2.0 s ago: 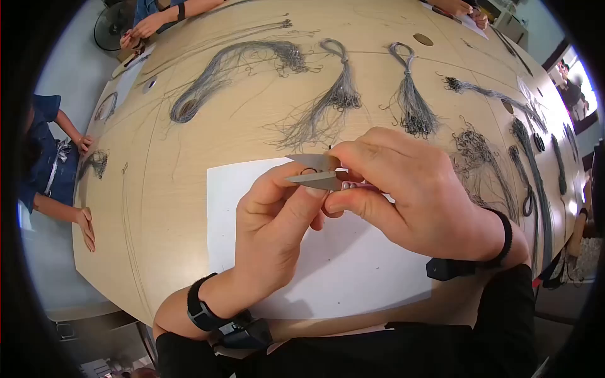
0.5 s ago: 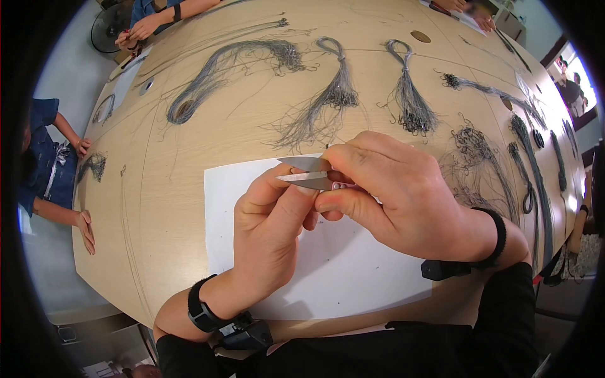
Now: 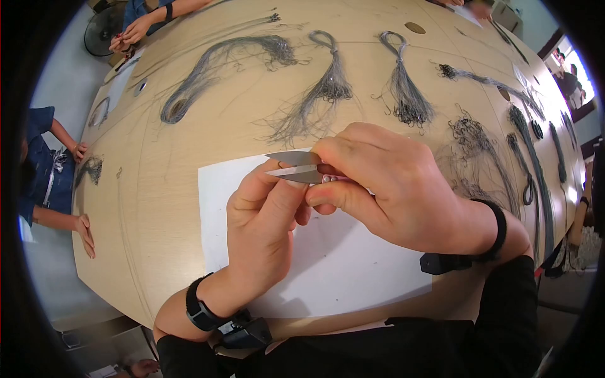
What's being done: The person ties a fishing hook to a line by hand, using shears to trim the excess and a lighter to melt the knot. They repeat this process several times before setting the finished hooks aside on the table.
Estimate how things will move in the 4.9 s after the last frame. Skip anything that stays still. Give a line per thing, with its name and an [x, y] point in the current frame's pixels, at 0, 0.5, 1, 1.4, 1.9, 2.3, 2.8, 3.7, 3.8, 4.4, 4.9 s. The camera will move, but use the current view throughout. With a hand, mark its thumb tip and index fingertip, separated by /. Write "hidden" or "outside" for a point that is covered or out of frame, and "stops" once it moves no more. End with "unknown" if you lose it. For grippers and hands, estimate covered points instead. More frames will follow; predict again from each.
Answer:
pink-handled thread snips: [321, 171] [322, 167] [362, 209] [355, 244] [361, 242] stops
fishing hook with line: [285, 165] [285, 168] [285, 156] [288, 157] [352, 205] [338, 194] hidden hidden hidden hidden [333, 182]
left hand: [288, 175]/[307, 158] [289, 174]/[308, 162] [288, 168]/[300, 160] [290, 172]/[312, 169] [343, 220]/[353, 210] [340, 207]/[335, 190] [325, 201]/[333, 191] [319, 200]/[332, 193] [322, 198]/[336, 193] [327, 198]/[331, 199] [327, 195]/[327, 187]
right hand: [324, 197]/[323, 164] [323, 194]/[324, 165] [374, 245]/[343, 192] [381, 251]/[383, 237] [350, 187]/[352, 186] [333, 166]/[339, 182] [334, 173]/[341, 173] [336, 174]/[342, 173] [339, 170]/[345, 169] [333, 178]/[342, 174] [337, 161]/[343, 162]

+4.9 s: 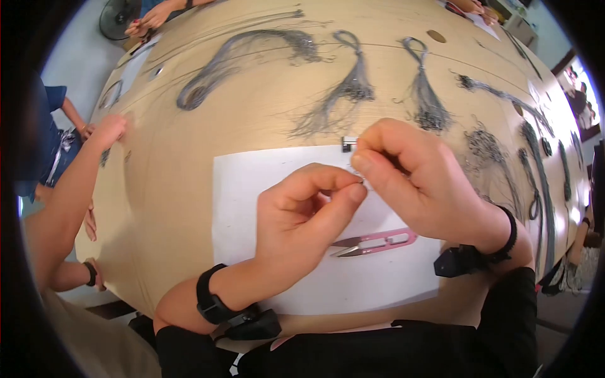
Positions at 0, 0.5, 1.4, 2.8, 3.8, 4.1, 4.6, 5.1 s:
fishing hook with line: [362, 180] [364, 184] [367, 181] hidden [123, 163] [126, 157] [126, 157] hidden
right hand: [370, 160]/[374, 162] [365, 162]/[370, 167] [368, 159]/[374, 161] [487, 97]/[463, 84] [385, 175]/[378, 157] [380, 173]/[376, 159] [380, 170]/[376, 155] [478, 51]/[473, 48]

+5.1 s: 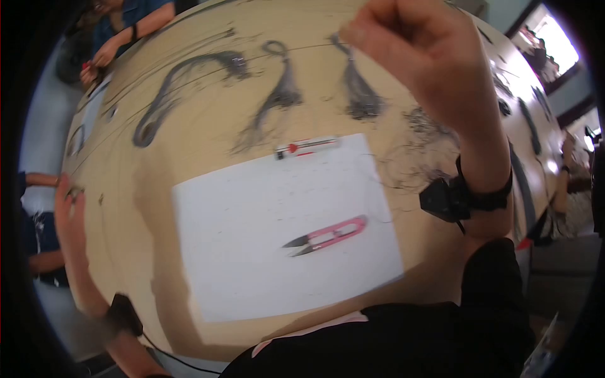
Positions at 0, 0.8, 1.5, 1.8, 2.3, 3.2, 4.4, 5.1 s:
fishing hook with line: hidden hidden [403, 38] [186, 152] [218, 171] [207, 181] [213, 191] [216, 173]
left hand: [76, 197]/[67, 178] [223, 198]/[202, 124] [256, 200]/[253, 147] [205, 231]/[169, 174] [223, 199]/[216, 184] [198, 197]/[220, 198] [202, 198]/[222, 216] [198, 187]/[215, 179]
right hand: [361, 38]/[360, 36] [416, 92]/[425, 91] [406, 35]/[411, 41] [202, 151]/[213, 138] [214, 157]/[215, 150] [225, 180]/[212, 170] [233, 178]/[209, 178] [240, 170]/[219, 139]

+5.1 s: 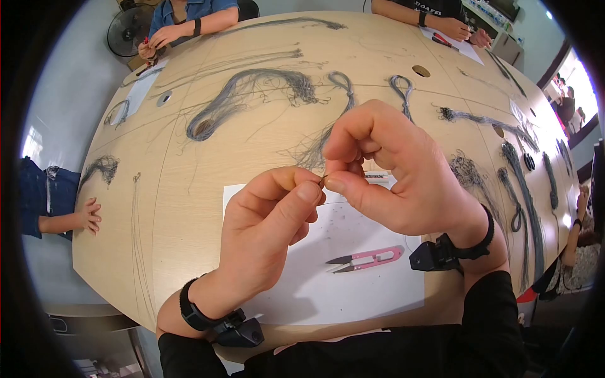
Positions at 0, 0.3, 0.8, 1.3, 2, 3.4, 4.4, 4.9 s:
fishing hook with line: [323, 179] [325, 182] [314, 169] [325, 180] [327, 187] [327, 193] [319, 180] [328, 184]
left hand: [303, 185]/[314, 183] [308, 185]/[323, 193] [302, 183]/[313, 181] [317, 194]/[326, 195] [323, 195]/[329, 195] [322, 200]/[330, 199] [315, 195]/[320, 189] [322, 201]/[327, 194]
right hand: [344, 180]/[338, 153] [342, 179]/[338, 158] [343, 180]/[337, 174] [346, 185]/[345, 178] [351, 186]/[348, 183] [351, 184]/[343, 182] [348, 183]/[343, 178] [356, 180]/[350, 177]

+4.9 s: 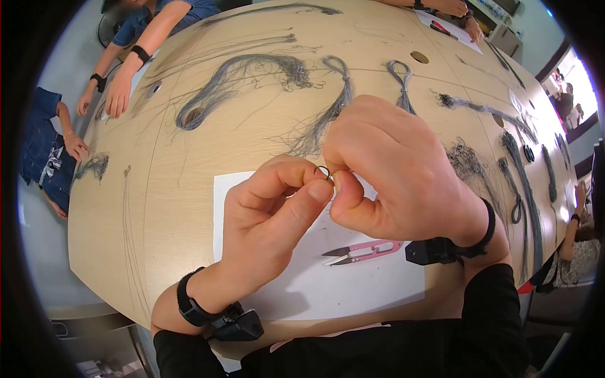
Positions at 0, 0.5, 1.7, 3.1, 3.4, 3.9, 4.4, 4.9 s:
pink-handled thread snips: [363, 251] [363, 251] [354, 254] [353, 155] [328, 138] [315, 157] [326, 166] [329, 171]
fishing hook with line: [323, 172] [312, 168] [249, 124] [298, 159] [273, 143] [268, 138] [287, 151] [288, 158]
left hand: [317, 191]/[322, 183] [309, 184]/[314, 177] [239, 144]/[256, 136] [294, 173]/[303, 167] [269, 159]/[286, 150] [259, 155]/[283, 142] [278, 170]/[298, 153] [288, 182]/[302, 155]
right hand: [355, 168]/[348, 164] [346, 169]/[338, 165] [359, 251]/[358, 232] [322, 163]/[323, 151] [339, 160]/[312, 119] [303, 186]/[301, 125] [310, 202]/[301, 142] [308, 203]/[300, 144]

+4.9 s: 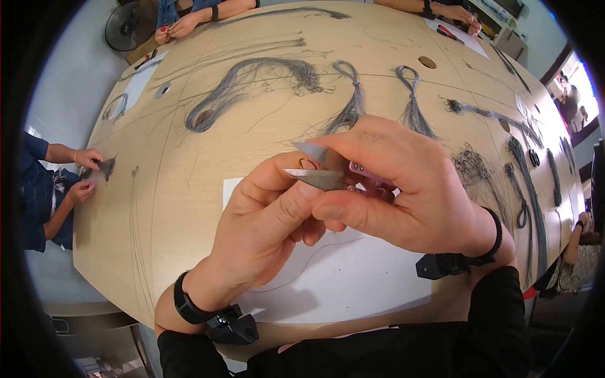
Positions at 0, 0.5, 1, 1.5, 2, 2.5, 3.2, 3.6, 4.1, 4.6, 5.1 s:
pink-handled thread snips: [350, 177] [351, 180] [344, 178] [343, 181] [383, 121] [371, 162] [359, 166] [348, 170] [348, 174] [348, 175] [345, 161]
fishing hook with line: [308, 163] [313, 168] [309, 167] [305, 163] [301, 159] [331, 174] [302, 155] [306, 161] [309, 169] [310, 171] [300, 163]
left hand: [309, 187]/[321, 161] [307, 188]/[327, 165] [303, 184]/[319, 170] [304, 181]/[318, 173] [297, 179]/[312, 165] [321, 190]/[331, 182] [290, 172]/[308, 163] [296, 175]/[313, 167] [299, 179]/[311, 168] [304, 188]/[309, 172] [299, 180]/[307, 167]
right hand: [328, 207]/[320, 150] [334, 214]/[323, 153] [328, 212]/[322, 150] [334, 210]/[328, 154] [362, 157]/[346, 121] [351, 187]/[340, 170] [352, 192]/[321, 121] [338, 197]/[318, 129] [331, 203]/[319, 134] [333, 213]/[321, 142] [337, 197]/[326, 136]

